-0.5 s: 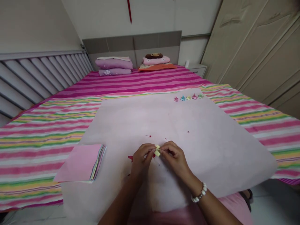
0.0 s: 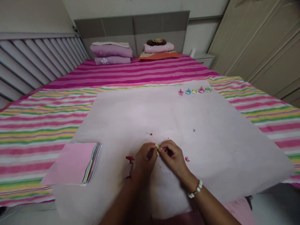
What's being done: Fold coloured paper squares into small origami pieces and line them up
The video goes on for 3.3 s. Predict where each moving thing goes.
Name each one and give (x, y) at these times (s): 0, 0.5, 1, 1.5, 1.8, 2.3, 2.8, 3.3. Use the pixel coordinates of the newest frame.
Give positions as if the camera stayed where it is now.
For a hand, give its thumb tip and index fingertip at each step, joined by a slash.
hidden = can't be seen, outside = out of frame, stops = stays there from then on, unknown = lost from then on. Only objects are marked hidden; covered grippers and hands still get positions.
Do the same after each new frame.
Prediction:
left hand: (154, 150)/(157, 149) (151, 153)/(153, 151) (152, 154)/(157, 152) (152, 153)/(157, 149) (152, 151)/(157, 147) (152, 150)/(151, 146) (150, 149)/(151, 147) (149, 149)/(154, 149)

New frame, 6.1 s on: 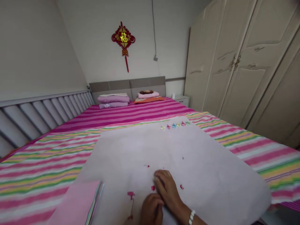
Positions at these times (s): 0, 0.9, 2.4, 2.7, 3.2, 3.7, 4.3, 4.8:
pink paper square: (77, 203) (72, 213) (46, 202) (90, 196) (161, 219) outside outside outside
right hand: (156, 181)/(153, 181) (154, 185)/(152, 181) (154, 185)/(151, 182) (153, 182)/(150, 183) outside/(167, 210) outside/(183, 220) outside/(181, 186) outside/(182, 186)

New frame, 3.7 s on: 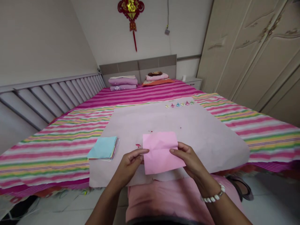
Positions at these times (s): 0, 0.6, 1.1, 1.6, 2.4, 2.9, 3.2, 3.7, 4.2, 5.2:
pink paper square: (162, 152) (162, 155) (155, 150) (156, 155) (151, 155) (151, 155) (150, 155) (150, 153) (149, 149) (160, 160)
left hand: (145, 158)/(148, 151) (145, 160)/(147, 155) (145, 152)/(142, 157) (152, 152)/(154, 145) (150, 151)/(153, 146) (153, 155)/(156, 150) (151, 154)/(152, 147) (157, 158)/(159, 155) (154, 156)/(152, 152) (156, 162)/(156, 153)
right hand: (170, 150)/(168, 146) (172, 148)/(171, 133) (176, 154)/(172, 133) (163, 155)/(163, 147) (164, 163)/(158, 158) (162, 166)/(158, 163) (162, 165)/(159, 162) (161, 156)/(164, 160) (159, 157)/(164, 161) (164, 151)/(165, 156)

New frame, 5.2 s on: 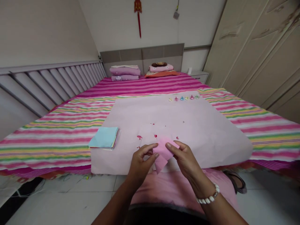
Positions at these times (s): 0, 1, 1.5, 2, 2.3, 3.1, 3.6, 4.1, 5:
left hand: (157, 154)/(158, 145) (157, 154)/(157, 147) (159, 155)/(157, 157) (157, 152)/(156, 156) (159, 157)/(157, 160) (160, 154)/(159, 148) (159, 152)/(162, 151) (160, 155)/(165, 155) (160, 155)/(163, 154)
right hand: (167, 143)/(167, 149) (167, 150)/(165, 146) (168, 148)/(170, 151) (160, 152)/(163, 154) (160, 153)/(171, 159) (160, 151)/(168, 157) (167, 144)/(163, 151) (164, 146)/(165, 151) (165, 147)/(164, 147)

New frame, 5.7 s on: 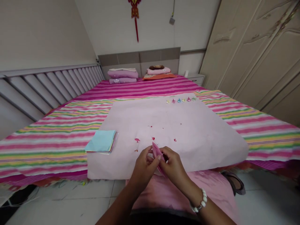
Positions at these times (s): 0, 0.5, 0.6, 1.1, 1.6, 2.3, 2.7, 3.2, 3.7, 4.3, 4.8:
pink paper square: (157, 155) (157, 159) (157, 158) (158, 160) (157, 161) (157, 155) (158, 155) (167, 161) (165, 165) (163, 168) (168, 167)
left hand: (161, 156)/(157, 147) (154, 159)/(155, 149) (155, 158)/(156, 149) (153, 158)/(157, 149) (154, 150)/(154, 147) (150, 147)/(152, 148) (150, 148)/(152, 147) (158, 160)/(159, 154) (152, 160)/(154, 159) (157, 166)/(160, 167) (157, 164)/(158, 166)
right hand: (158, 156)/(153, 155) (162, 156)/(155, 153) (162, 156)/(156, 153) (165, 156)/(159, 153) (167, 157)/(158, 158) (165, 151)/(159, 146) (161, 159)/(159, 148) (161, 161)/(162, 159) (172, 165)/(166, 152) (165, 165)/(164, 170) (163, 162)/(166, 165)

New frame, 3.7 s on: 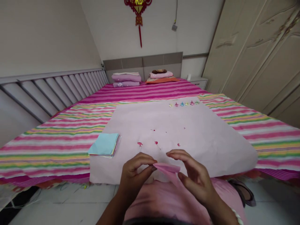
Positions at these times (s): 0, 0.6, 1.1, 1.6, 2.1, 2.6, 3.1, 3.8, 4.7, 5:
pink paper square: (169, 171) (168, 174) (173, 173) (169, 172) (165, 160) (166, 159) (166, 159) (164, 157) (161, 162) (162, 161)
left hand: (156, 166)/(158, 165) (161, 172)/(164, 173) (161, 170)/(162, 172) (163, 168)/(163, 169) (158, 160)/(157, 163) (165, 169)/(159, 176) (163, 164)/(157, 158) (161, 163)/(158, 154) (159, 162)/(163, 158) (156, 166)/(166, 163)
right hand: (177, 171)/(171, 157) (170, 172)/(168, 177) (168, 168)/(170, 171) (167, 164)/(167, 164) (167, 161)/(170, 163) (169, 159)/(172, 166) (164, 169)/(163, 162) (163, 164)/(162, 165) (164, 163)/(164, 172) (166, 163)/(164, 169)

